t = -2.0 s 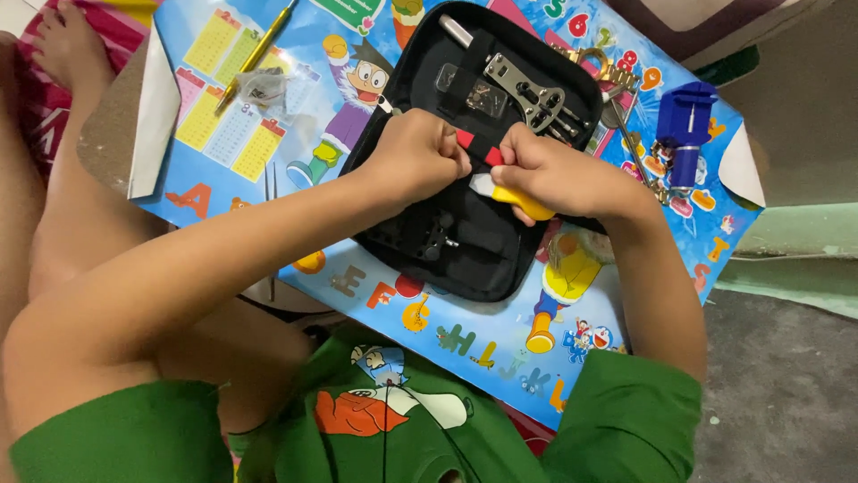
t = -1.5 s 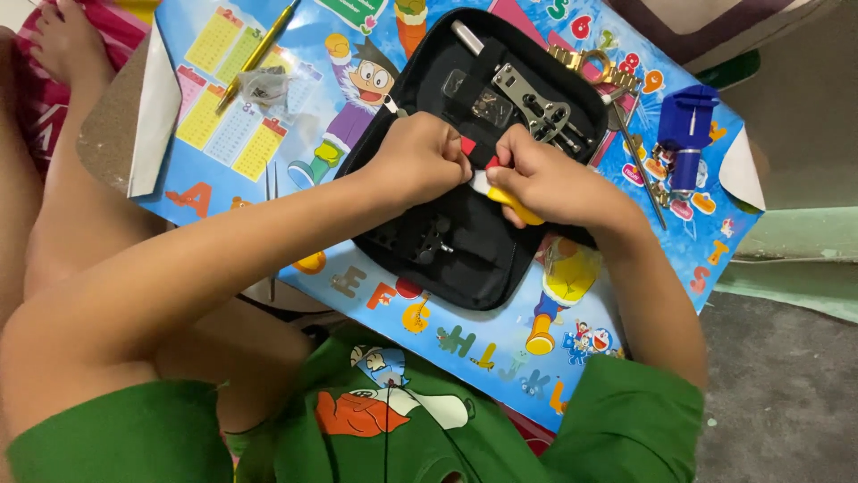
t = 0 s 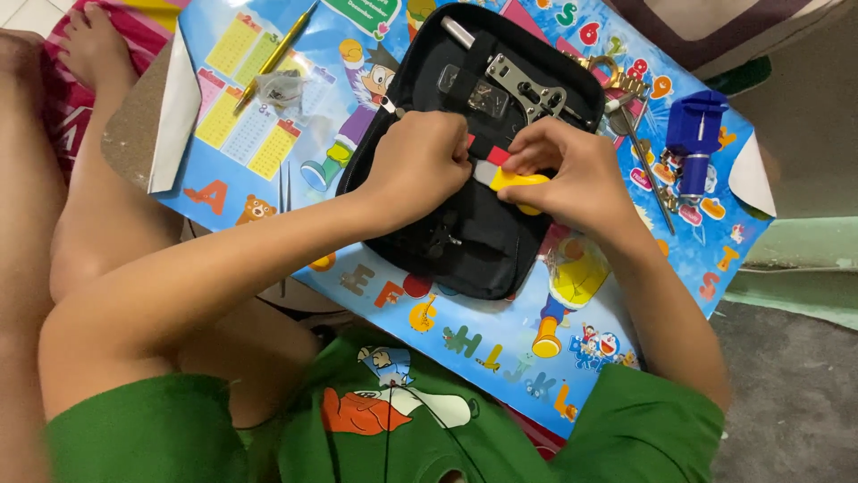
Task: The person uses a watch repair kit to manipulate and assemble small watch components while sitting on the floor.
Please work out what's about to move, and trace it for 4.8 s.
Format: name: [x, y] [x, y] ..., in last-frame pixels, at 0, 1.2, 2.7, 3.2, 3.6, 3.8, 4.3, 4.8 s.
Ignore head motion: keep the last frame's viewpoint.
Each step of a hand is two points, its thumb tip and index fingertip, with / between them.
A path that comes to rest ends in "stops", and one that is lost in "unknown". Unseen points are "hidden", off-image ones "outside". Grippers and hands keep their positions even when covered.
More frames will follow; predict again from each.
yellow-handled pry tool: [517, 186] [499, 180] [529, 192] [529, 192] [529, 192] [529, 192] [529, 192] [464, 178]
black zippered tool case: [472, 152] [469, 146] [476, 143] [469, 156] [456, 148] [451, 148] [444, 150] [428, 151]
small translucent blade cover: [484, 172] [484, 165] hidden hidden hidden hidden [454, 169] [443, 170]
left hand: [461, 158]/[449, 166] [456, 164]/[461, 149] [483, 125]/[483, 125] [488, 159]/[488, 152] [474, 147]/[476, 143] [470, 147]/[471, 140] [433, 158]/[428, 151] [403, 153]/[414, 137]
right hand: [498, 195]/[509, 151] [523, 144]/[519, 81] [521, 131]/[537, 72] [575, 115]/[585, 62] [554, 123]/[563, 76] [559, 128]/[563, 82] [497, 156]/[501, 155] [479, 205]/[493, 174]

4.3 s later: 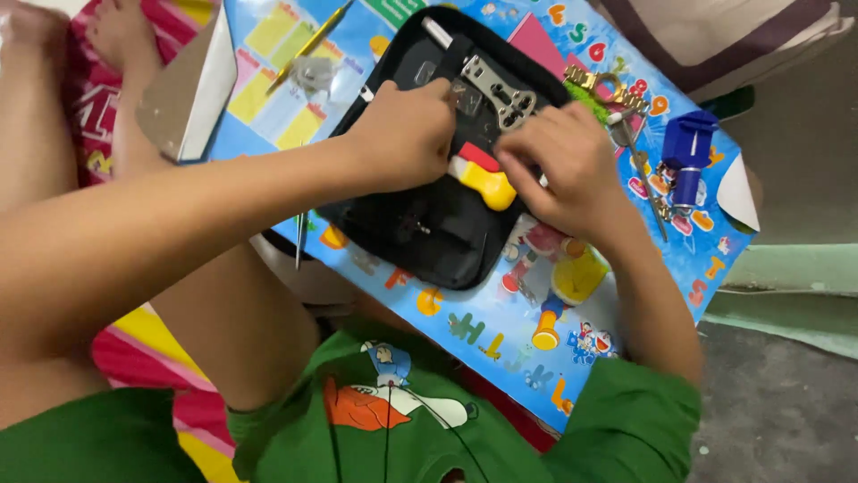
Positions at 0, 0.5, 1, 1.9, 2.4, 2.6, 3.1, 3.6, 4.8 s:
yellow-handled pry tool: [487, 184] [474, 179] [461, 171] [454, 162] [447, 158] [449, 164] [445, 162] [447, 157] [428, 146]
black zippered tool case: [449, 148] [433, 146] [420, 134] [421, 131] [421, 131] [418, 133] [416, 125] [409, 119] [403, 114]
small translucent blade cover: [457, 166] [446, 166] [436, 158] [434, 153] [429, 150] [426, 152] [418, 146] [419, 141] hidden
left hand: [437, 154]/[433, 147] [409, 147]/[422, 131] [404, 174]/[408, 110] [408, 176]/[413, 111] [407, 175]/[409, 109] [398, 154]/[399, 84] [389, 160]/[387, 119] [370, 166]/[411, 81] [375, 167]/[414, 107]
right hand: [501, 154]/[506, 154] [480, 202]/[494, 174] [461, 194]/[477, 160] [462, 181]/[465, 153] [452, 174]/[452, 153] [449, 186]/[467, 147] [456, 188]/[462, 149] [456, 184]/[466, 143] [434, 174]/[448, 133]

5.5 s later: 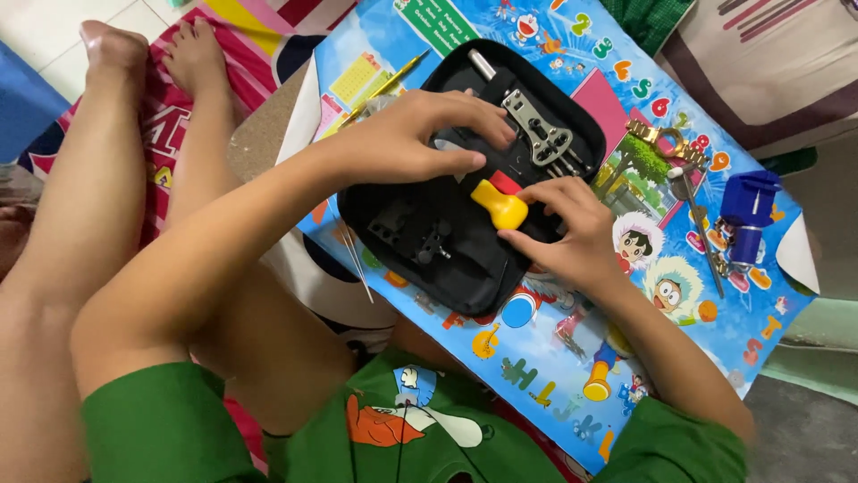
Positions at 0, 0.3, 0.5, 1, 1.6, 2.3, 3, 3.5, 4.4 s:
yellow-handled pry tool: [497, 204] [494, 206] [490, 208] [500, 211] [500, 211] [500, 211] [500, 211] [500, 211] [528, 237]
left hand: [472, 166]/[495, 150] [465, 171]/[491, 159] [457, 163]/[479, 153] outside/[260, 59] [359, 71]/[344, 102] [386, 260]/[424, 224] [393, 272]/[421, 237] [396, 274]/[418, 240] [404, 268]/[414, 234]
right hand: [506, 232]/[520, 198] [504, 233]/[518, 200] [497, 229]/[513, 202] [804, 163]/[714, 226] outside/[779, 226] [547, 387]/[583, 348] [496, 267]/[503, 256] [527, 227]/[553, 209] [541, 246]/[524, 228]

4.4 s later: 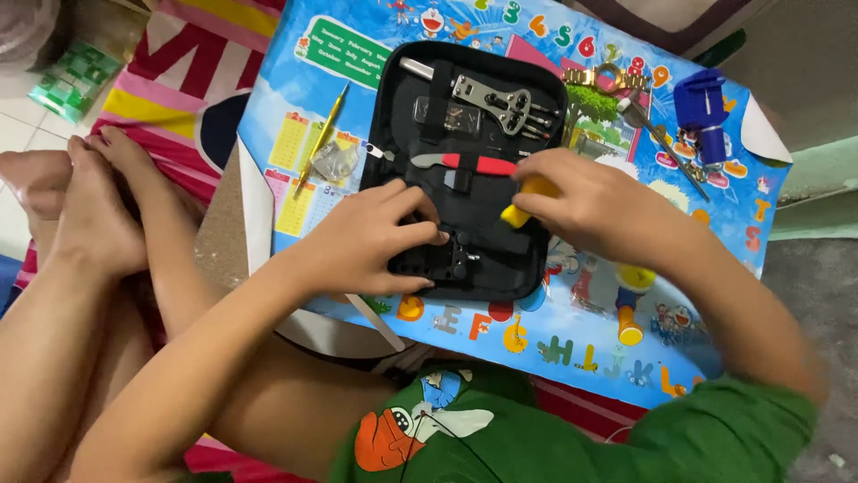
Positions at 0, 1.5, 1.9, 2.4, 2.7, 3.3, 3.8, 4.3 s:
yellow-handled pry tool: [528, 203] [609, 179] [610, 244] [610, 253] [614, 250] [623, 245] stops
thin gold spring bar tool: [322, 138] [322, 138] [336, 117] [377, 115] [489, 185] [474, 180] [525, 216] [548, 174]
left hand: [430, 278]/[427, 244] [438, 250]/[440, 199] [335, 119]/[308, 102] [376, 89]/[376, 77] [482, 163]/[484, 158] [468, 151]/[464, 147] [513, 211]/[522, 206] [457, 170]/[458, 165]
right hand: [543, 206]/[522, 196] [632, 179]/[636, 160] [632, 232]/[630, 222] [619, 229]/[620, 203] [517, 269]/[504, 188] [488, 242]/[486, 248] [529, 211]/[492, 216] [574, 145]/[572, 143]

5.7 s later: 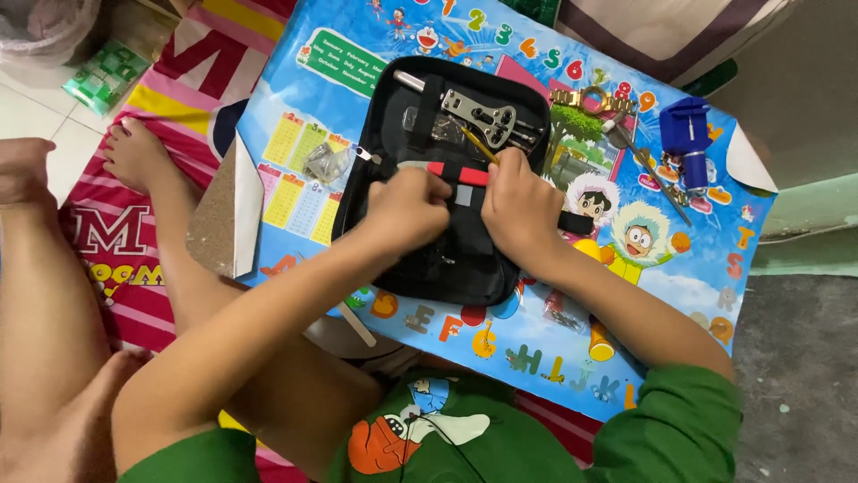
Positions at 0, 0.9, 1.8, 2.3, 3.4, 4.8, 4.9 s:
thin gold spring bar tool: [484, 149] [659, 79] [714, 72] [762, 78] [507, 211] [501, 165] [521, 154]
small translucent blade cover: [464, 195] hidden hidden hidden [469, 191] [474, 208] [475, 209]
left hand: [444, 215]/[449, 200] [463, 186]/[463, 179] [457, 215]/[463, 204] [543, 262]/[538, 233] [481, 198]/[479, 183] [484, 217]/[488, 202] [484, 219]/[486, 204]
right hand: [494, 163]/[500, 167] [632, 120]/[622, 124] [689, 109]/[664, 119] [729, 109]/[702, 118] [556, 255]/[539, 234] [542, 235]/[520, 202] [558, 224]/[535, 189]

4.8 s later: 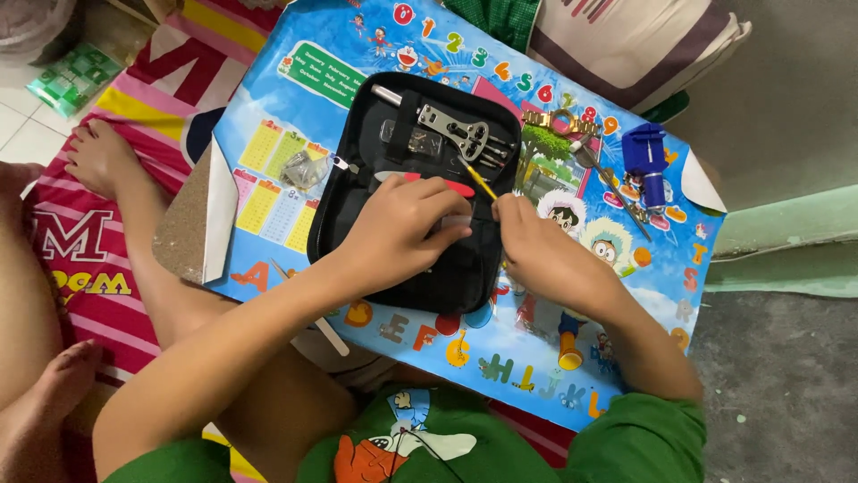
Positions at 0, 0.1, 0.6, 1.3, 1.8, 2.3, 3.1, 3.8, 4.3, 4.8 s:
yellow-handled pry tool: [550, 259] [550, 259] [512, 269] [519, 277] [516, 278] [501, 266] [446, 311] [485, 336] [513, 374] [500, 361]
thin gold spring bar tool: [481, 182] [500, 172] [469, 205] [477, 219] [478, 214] [485, 187] [520, 154] [467, 194] [487, 212] [488, 208]
small translucent blade cover: [456, 223] [457, 223] [489, 260] [486, 256] [487, 258] [487, 259] hidden hidden hidden hidden
left hand: [465, 231]/[468, 216] [465, 233]/[467, 218] [485, 274]/[480, 256] [483, 251]/[478, 240] [481, 255]/[479, 245] [485, 255]/[487, 243] [458, 284]/[456, 280] [475, 296]/[475, 291] [338, 275]/[371, 260] [400, 274]/[415, 264]
right hand: [520, 250]/[499, 218] [535, 240]/[514, 206] [526, 242]/[510, 244] [541, 252]/[518, 258] [530, 251]/[514, 252] [504, 224]/[517, 230] [543, 204]/[560, 218] [509, 213]/[515, 191] [522, 223]/[514, 202] [532, 224]/[514, 207]

